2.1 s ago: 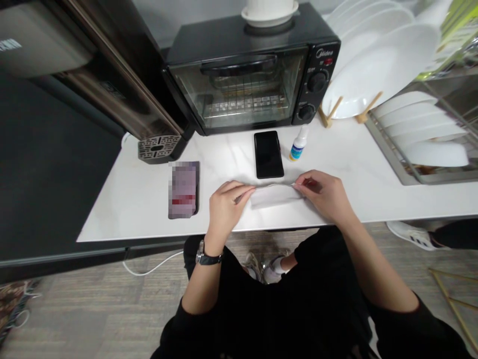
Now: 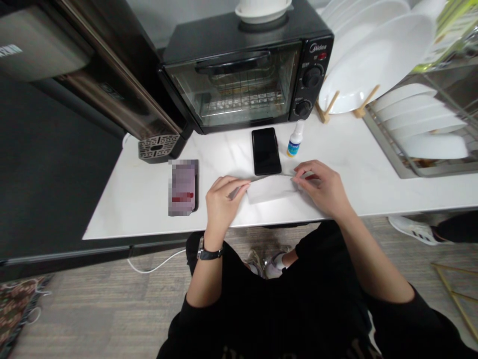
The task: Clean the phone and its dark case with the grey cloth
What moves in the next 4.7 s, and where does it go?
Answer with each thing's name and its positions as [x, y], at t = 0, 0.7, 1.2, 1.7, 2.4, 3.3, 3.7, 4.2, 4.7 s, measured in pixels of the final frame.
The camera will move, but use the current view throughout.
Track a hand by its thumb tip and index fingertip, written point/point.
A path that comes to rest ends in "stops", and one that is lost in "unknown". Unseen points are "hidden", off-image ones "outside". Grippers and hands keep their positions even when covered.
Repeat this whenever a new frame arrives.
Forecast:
grey cloth: [271, 187] [276, 202] [275, 205] [274, 203] [273, 198] stops
small white spray bottle: [295, 140] [295, 140] [295, 140] [295, 140] [295, 140] [295, 140] [295, 140] [286, 134] [284, 138]
left hand: [249, 186]/[251, 184] [253, 211]/[262, 198] [264, 230]/[265, 204] [265, 211]/[262, 185] [264, 211]/[265, 184] [264, 221]/[260, 182] [267, 175]/[268, 144] [284, 128]/[282, 126] [283, 129]/[271, 144]
right hand: [295, 178]/[297, 179] [301, 203]/[291, 193] [292, 216]/[287, 196] [287, 204]/[286, 181] [281, 210]/[277, 177] [286, 218]/[282, 180] [292, 150]/[296, 127] [278, 138]/[275, 132] [276, 140]/[277, 142]

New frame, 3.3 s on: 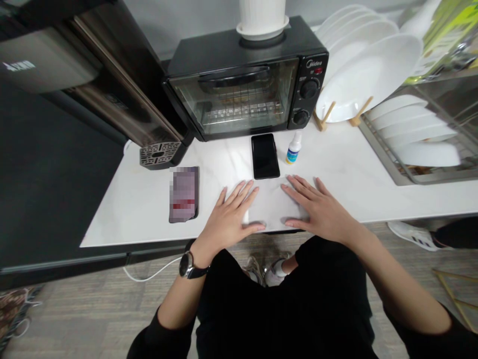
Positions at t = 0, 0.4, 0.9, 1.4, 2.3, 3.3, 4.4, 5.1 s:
small white spray bottle: [294, 149] [294, 149] [286, 143] [284, 147] [293, 150] [277, 182] [284, 147] [284, 148]
left hand: [265, 228]/[260, 189] [267, 183]/[268, 153] [284, 137]/[282, 134] [282, 138]/[271, 152] [265, 124]/[255, 146] [271, 126]/[262, 145] [286, 149]/[277, 154] [281, 151]/[294, 126]
right hand: [286, 225]/[282, 187] [291, 158]/[295, 136] [278, 146]/[275, 140] [276, 148]/[277, 150] [297, 126]/[289, 161] [265, 188]/[281, 185] [278, 152]/[283, 155] [272, 150]/[274, 157]

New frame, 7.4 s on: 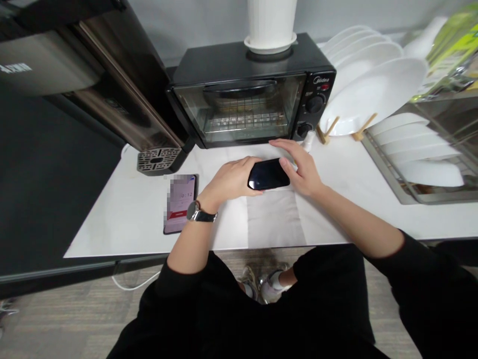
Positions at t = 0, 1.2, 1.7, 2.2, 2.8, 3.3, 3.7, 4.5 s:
black smartphone: [269, 174] [282, 176] [270, 149] [274, 154] [275, 156] [276, 156] [279, 162] [232, 133]
dark translucent phone case: [269, 174] [282, 176] [272, 149] [276, 154] [277, 156] [279, 156] [283, 162] [280, 167]
left hand: [263, 190]/[263, 163] [275, 190]/[273, 160] [268, 171]/[255, 129] [272, 176]/[263, 135] [271, 179]/[264, 135] [274, 181]/[268, 134] [274, 188]/[270, 141] [251, 165]/[228, 116]

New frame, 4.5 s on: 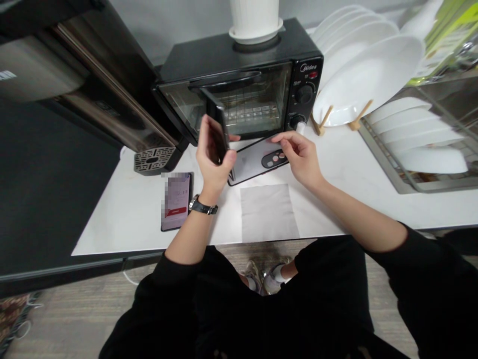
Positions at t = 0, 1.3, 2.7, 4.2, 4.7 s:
grey cloth: [268, 212] [268, 212] [268, 212] [291, 204] [258, 198]
black smartphone: [216, 128] [258, 167] stops
dark translucent phone case: [258, 160] [280, 188] [259, 178] [272, 206] [285, 200]
left hand: [238, 159]/[213, 111] [264, 181]/[268, 157] [260, 206]/[242, 171] [260, 227]/[254, 190] [261, 227]/[255, 190]
right hand: [280, 137]/[273, 142] [284, 144]/[277, 153] [267, 159]/[262, 148] [306, 205]/[293, 200] [256, 224]/[251, 213]

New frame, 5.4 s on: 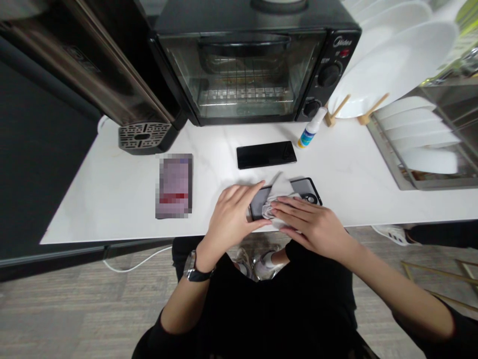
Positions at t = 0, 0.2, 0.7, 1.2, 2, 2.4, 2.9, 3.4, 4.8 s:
grey cloth: [278, 194] [304, 189] [270, 194] [287, 182] [273, 186] [300, 188] [266, 199] [297, 184] [293, 193]
dark translucent phone case: [288, 196] [280, 198] [289, 191] [274, 197] [290, 192] [278, 195] [285, 194] [277, 195] [280, 193]
left hand: [271, 222]/[264, 183] [270, 221]/[264, 183] [267, 215]/[262, 181] [270, 216]/[265, 179] [269, 214]/[266, 178] [268, 217]/[265, 178] [261, 212]/[265, 177] [268, 215]/[266, 180] [268, 216]/[264, 181]
right hand: [283, 229]/[270, 212] [305, 215]/[299, 193] [261, 235]/[256, 213] [265, 215]/[276, 189] [253, 222]/[261, 195] [298, 217]/[296, 198] [252, 239]/[250, 213] [292, 211]/[297, 187] [284, 225]/[282, 205]

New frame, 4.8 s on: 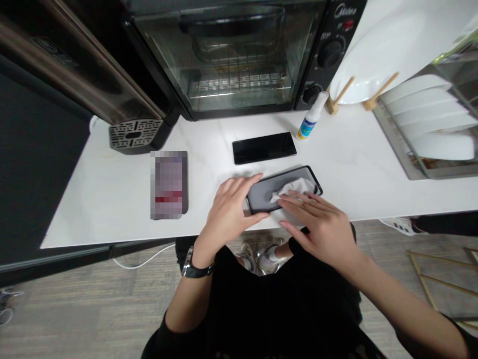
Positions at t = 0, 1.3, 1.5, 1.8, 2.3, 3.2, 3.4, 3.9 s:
grey cloth: [294, 188] [273, 179] [268, 198] [307, 181] [274, 195] [299, 187] [304, 176] [283, 200]
right hand: [284, 222]/[282, 201] [253, 217]/[261, 189] [258, 239]/[256, 213] [300, 207]/[300, 185] [264, 233]/[261, 213] [290, 219]/[289, 198] [290, 203]/[296, 180] [278, 227]/[273, 211]

